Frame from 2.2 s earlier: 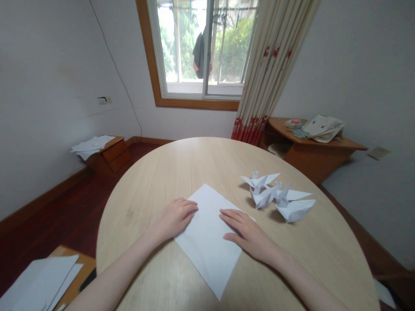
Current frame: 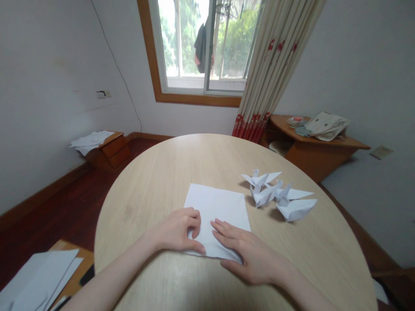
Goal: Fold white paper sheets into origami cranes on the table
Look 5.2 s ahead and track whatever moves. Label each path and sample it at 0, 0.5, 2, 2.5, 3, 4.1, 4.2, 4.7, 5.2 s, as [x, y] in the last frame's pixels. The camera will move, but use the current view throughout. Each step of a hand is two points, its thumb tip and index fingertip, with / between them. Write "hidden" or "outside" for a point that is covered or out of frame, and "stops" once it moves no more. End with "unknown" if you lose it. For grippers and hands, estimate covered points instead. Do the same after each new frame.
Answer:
white square paper sheet: [214, 220] [215, 219] [213, 215] [208, 218] [206, 224] [206, 222] [206, 222] [203, 216] [203, 212]
left hand: [207, 256]/[193, 240] [200, 252]/[198, 246] [198, 251]/[195, 250] [187, 251]/[187, 256] [195, 262]/[199, 264] [189, 259]/[206, 243] [192, 258]/[211, 242] [203, 255]/[213, 231] [209, 248]/[213, 223]
right hand: [225, 265]/[210, 233] [223, 271]/[209, 238] [229, 221]/[234, 230] [231, 218]/[237, 225] [228, 233]/[223, 217] [216, 228]/[216, 229] [216, 227]/[216, 228] [218, 216]/[209, 202] [221, 213]/[223, 190]

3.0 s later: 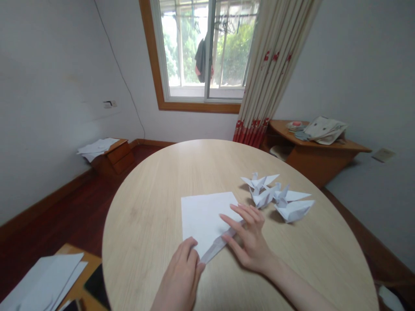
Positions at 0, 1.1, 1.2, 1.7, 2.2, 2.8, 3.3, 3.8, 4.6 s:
white square paper sheet: [207, 225] [208, 223] [207, 223] [204, 217] [205, 213] [205, 211] stops
left hand: [198, 262]/[201, 265] [192, 259]/[208, 243] [195, 258]/[212, 242] [205, 256]/[215, 232] [211, 249]/[214, 225] [209, 238]/[216, 222] [208, 238]/[215, 221] [208, 236]/[213, 220] [205, 232]/[213, 220]
right hand: [229, 233]/[223, 216] [217, 229]/[217, 230] [217, 228]/[217, 229] [219, 217]/[210, 204] [221, 215]/[223, 192] [222, 212]/[222, 191] [225, 214]/[221, 195] [224, 214]/[228, 221] [220, 227]/[224, 236]

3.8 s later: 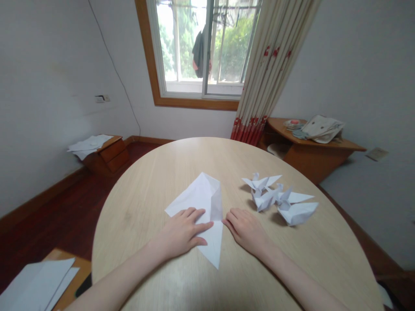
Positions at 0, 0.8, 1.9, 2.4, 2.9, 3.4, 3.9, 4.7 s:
left hand: [208, 242]/[213, 224] [204, 237]/[213, 224] [205, 236]/[213, 225] [204, 231]/[210, 222] [210, 238]/[205, 223] [207, 236]/[210, 221] [206, 234]/[211, 228] [216, 260]/[211, 241]
right hand: [225, 218]/[229, 225] [221, 232]/[225, 240] [223, 267]/[230, 275] [218, 248]/[223, 259] [222, 230]/[225, 240] [226, 227]/[214, 219] [231, 224]/[215, 216] [226, 225]/[218, 226]

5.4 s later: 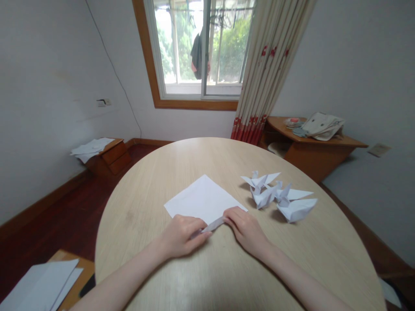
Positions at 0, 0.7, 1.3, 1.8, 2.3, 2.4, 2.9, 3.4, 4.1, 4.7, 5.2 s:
white square paper sheet: [204, 207] [198, 227] [192, 241] [192, 242] [189, 259] stops
left hand: [208, 232]/[205, 235] [211, 231]/[202, 239] [196, 247]/[220, 245] [213, 233]/[216, 243] [214, 241]/[215, 259] [217, 246]/[212, 256] [211, 254]/[218, 252] [211, 250]/[216, 249] [209, 239]/[203, 247] [208, 244]/[207, 249] [214, 244]/[196, 254]
right hand: [225, 216]/[224, 221] [226, 216]/[228, 222] [222, 224]/[224, 229] [221, 225]/[221, 228] [219, 237]/[222, 240] [218, 237]/[221, 240] [218, 237]/[220, 242] [216, 232]/[215, 230] [220, 238]/[226, 244] [223, 242]/[232, 251] [224, 238]/[230, 247]

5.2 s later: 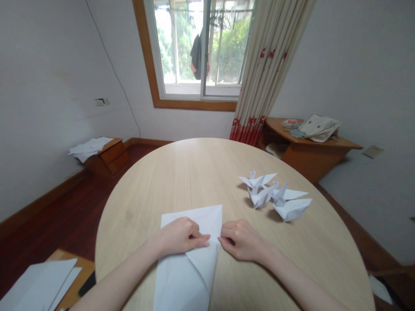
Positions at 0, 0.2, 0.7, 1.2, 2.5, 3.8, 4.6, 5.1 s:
white square paper sheet: [189, 257] [189, 257] [191, 259] [191, 260] [191, 260] [198, 258] [197, 248] [194, 244]
left hand: [212, 242]/[195, 252] [211, 243]/[195, 252] [214, 244]/[190, 254] [213, 249]/[198, 256] [210, 248]/[211, 243] [207, 254]/[202, 234] [202, 232]/[198, 223] [198, 222]/[193, 217]
right hand: [222, 237]/[227, 245] [221, 233]/[228, 241] [223, 225]/[231, 234] [223, 213]/[230, 224] [219, 222]/[226, 229] [221, 234]/[221, 241] [221, 230]/[220, 240] [219, 237]/[209, 229]

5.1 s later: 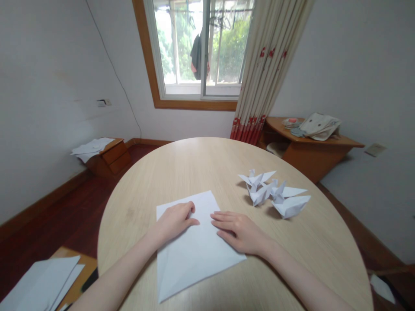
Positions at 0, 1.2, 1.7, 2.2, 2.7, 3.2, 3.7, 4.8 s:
white square paper sheet: [193, 240] [191, 239] [190, 236] [188, 230] [189, 238] [188, 239] [184, 246] [183, 248]
left hand: [197, 219]/[193, 215] [198, 222]/[198, 223] [211, 246]/[205, 244] [209, 249]/[201, 238] [209, 254]/[216, 251] [208, 234]/[210, 256] [210, 242]/[200, 258] [207, 245]/[211, 247]
right hand: [218, 233]/[208, 226] [218, 277]/[205, 219] [215, 261]/[205, 219] [213, 243]/[205, 220] [214, 246]/[203, 227] [214, 245]/[208, 232] [215, 242]/[217, 241] [217, 237]/[220, 241]

